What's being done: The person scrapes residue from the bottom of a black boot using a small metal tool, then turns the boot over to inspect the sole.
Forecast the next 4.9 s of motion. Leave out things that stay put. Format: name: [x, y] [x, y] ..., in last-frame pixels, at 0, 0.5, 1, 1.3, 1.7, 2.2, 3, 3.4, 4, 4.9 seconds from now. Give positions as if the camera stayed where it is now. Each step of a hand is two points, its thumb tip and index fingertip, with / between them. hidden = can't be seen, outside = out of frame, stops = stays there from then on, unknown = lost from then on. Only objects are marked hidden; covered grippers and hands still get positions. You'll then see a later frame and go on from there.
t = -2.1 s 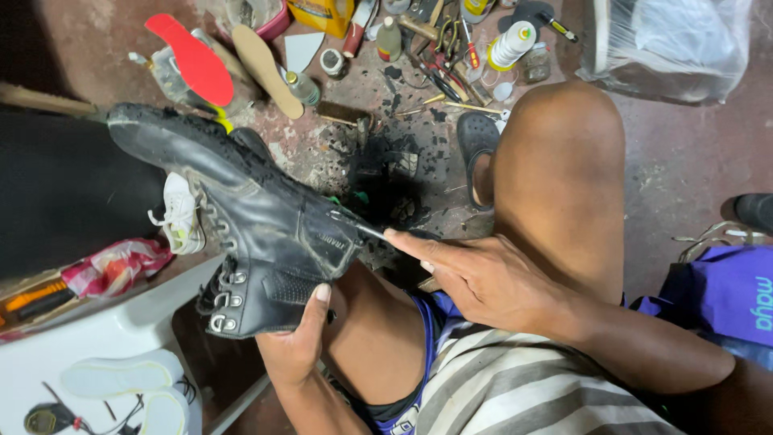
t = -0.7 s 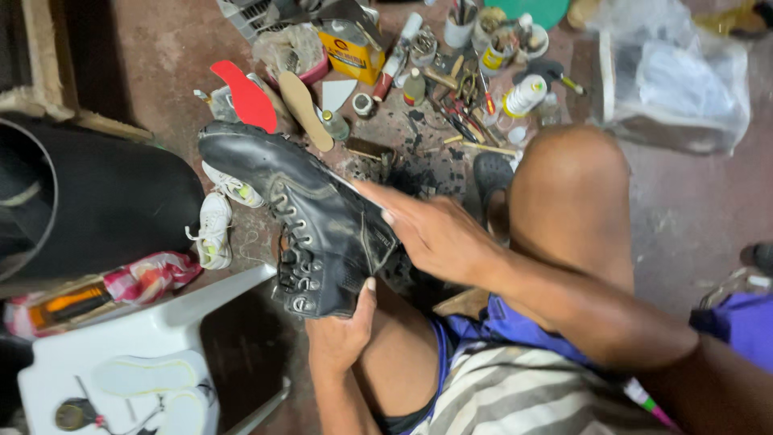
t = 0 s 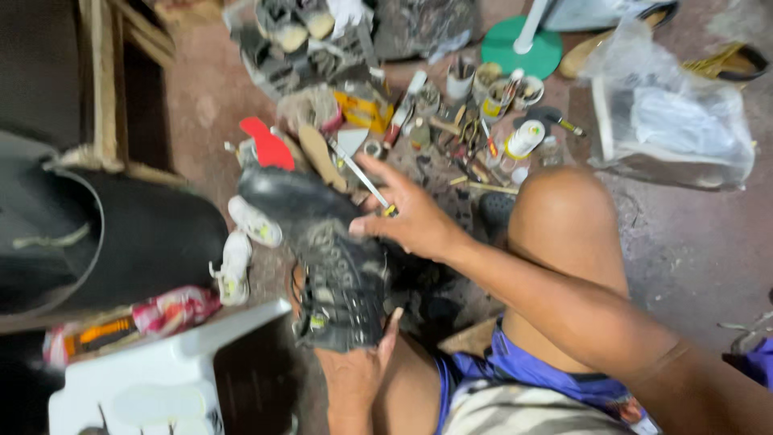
black leather boot: [324, 251] [341, 249] [318, 248] [318, 249] [318, 238] [330, 239] [324, 233] [322, 231] [326, 232] [259, 245]
metal tool with yellow-black handle: [366, 184] [378, 192] [395, 181] [352, 221] [343, 241] [328, 238] [338, 257] [314, 246] [316, 252] [383, 181]
left hand: [393, 311]/[369, 292] [295, 290]/[247, 261] [335, 266]/[301, 222] [304, 252]/[298, 219] [330, 247]/[309, 219] [290, 264]/[324, 222] [245, 246]/[280, 204] [254, 256]/[281, 215] [259, 274]/[277, 218] [368, 258]/[278, 205]
right hand: [355, 232]/[358, 158] [361, 238]/[369, 167] [400, 215]/[393, 171] [398, 247]/[369, 217] [392, 268]/[355, 238] [372, 263]/[342, 237] [379, 276]/[348, 253] [351, 271]/[324, 242] [357, 269]/[332, 244] [404, 234]/[393, 186]

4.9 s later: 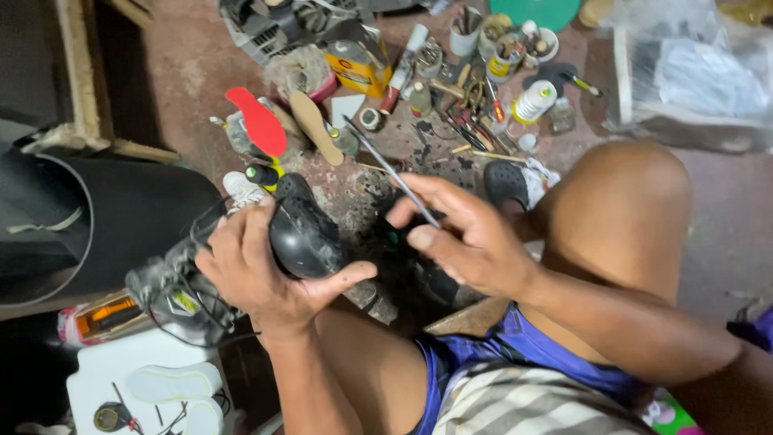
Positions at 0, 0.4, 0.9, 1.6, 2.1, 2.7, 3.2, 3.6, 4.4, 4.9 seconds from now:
black leather boot: [248, 256] [288, 267] [276, 270] [251, 291] [256, 288] [265, 280] [265, 271] [269, 273] [267, 278] [289, 272]
metal tool with yellow-black handle: [394, 174] [359, 194] [321, 218] [403, 279] [402, 284] [400, 299] [409, 305] [414, 300] [398, 289] [392, 299]
left hand: [376, 265]/[267, 205] [364, 255]/[299, 211] [351, 256]/[264, 222] [350, 263]/[271, 219] [361, 271]/[289, 236] [355, 278]/[281, 252] [356, 279]/[286, 250] [360, 284]/[297, 252] [354, 288]/[297, 261] [366, 279]/[258, 246]
right hand: [419, 240]/[405, 178] [352, 269]/[357, 174] [335, 281]/[322, 197] [438, 296]/[412, 273] [460, 307]/[419, 276] [467, 322]/[423, 293] [485, 334]/[434, 296] [486, 335]/[432, 289] [454, 317]/[417, 288] [452, 327]/[410, 292]

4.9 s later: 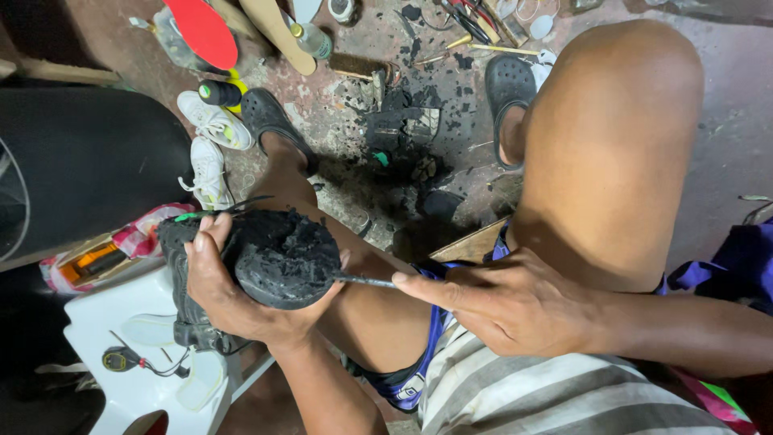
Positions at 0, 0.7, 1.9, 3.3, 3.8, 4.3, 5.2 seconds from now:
black leather boot: [248, 263] [233, 263] [258, 275] [264, 279] [253, 280] [232, 286] [244, 277]
metal tool with yellow-black handle: [382, 283] [359, 257] [390, 298] [380, 273] [353, 234] [346, 305] [306, 249]
left hand: [350, 256]/[199, 237] [352, 253]/[242, 234] [349, 273]/[220, 269] [335, 278]/[227, 299] [310, 275]/[215, 308] [311, 308]/[131, 311] [336, 264]/[194, 248]
right hand: [456, 309]/[403, 279] [440, 297]/[372, 252] [464, 316]/[407, 284] [455, 294]/[393, 265] [424, 266]/[357, 227] [434, 321]/[361, 291] [381, 284]/[329, 237]

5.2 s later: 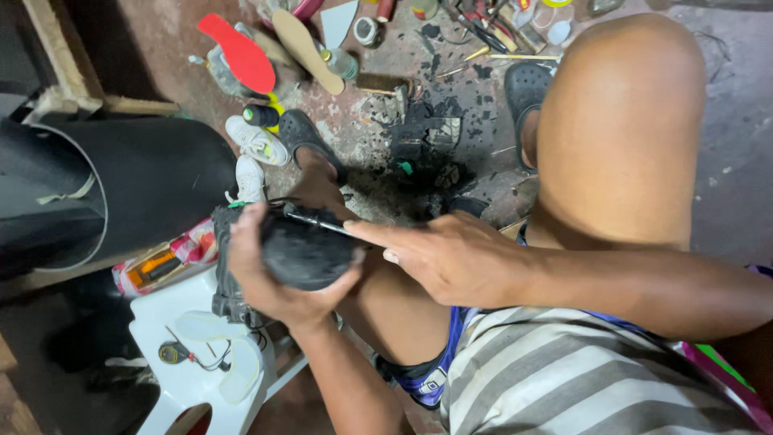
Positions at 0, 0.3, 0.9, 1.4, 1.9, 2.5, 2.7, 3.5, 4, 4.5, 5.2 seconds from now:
black leather boot: [280, 251] [213, 236] [354, 190] [371, 186] [383, 181] [396, 184] [403, 188] [402, 188] [406, 176] [408, 183] [346, 157]
metal tool with yellow-black handle: [333, 227] [394, 183] [398, 188] [394, 176] [412, 171] [424, 171] [417, 156] [412, 163] [427, 161] [417, 140] [464, 133]
left hand: [361, 247]/[240, 221] [210, 270]/[125, 162] [269, 198]/[309, 98] [280, 166]/[341, 97] [280, 149]/[348, 94] [313, 142]/[362, 100] [338, 150]/[373, 106] [341, 142]/[373, 121] [402, 162]/[379, 114] [383, 170]/[372, 105] [230, 171]/[277, 91]
right hand: [400, 262]/[354, 218] [445, 223]/[402, 175] [469, 237]/[418, 185] [456, 224]/[408, 175] [469, 220]/[427, 175] [482, 223]/[439, 175] [471, 211]/[431, 162] [477, 213]/[433, 162] [487, 215]/[443, 166] [465, 196]/[433, 134] [436, 212]/[449, 127]

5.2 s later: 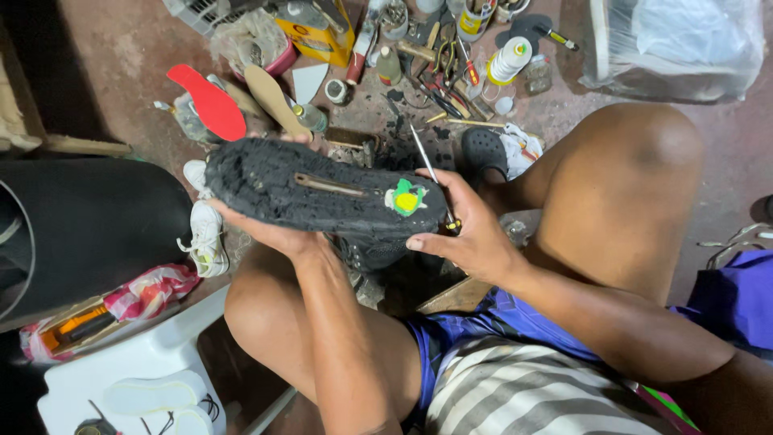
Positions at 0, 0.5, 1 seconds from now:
black leather boot: [326, 196] [307, 211] [329, 215]
metal tool with yellow-black handle: [432, 176] [403, 204] [361, 209]
left hand: [204, 208]/[260, 135] [176, 210]/[231, 138] [224, 196]/[283, 145]
right hand: [411, 244]/[419, 172] [438, 231]/[416, 199] [411, 238]/[372, 211]

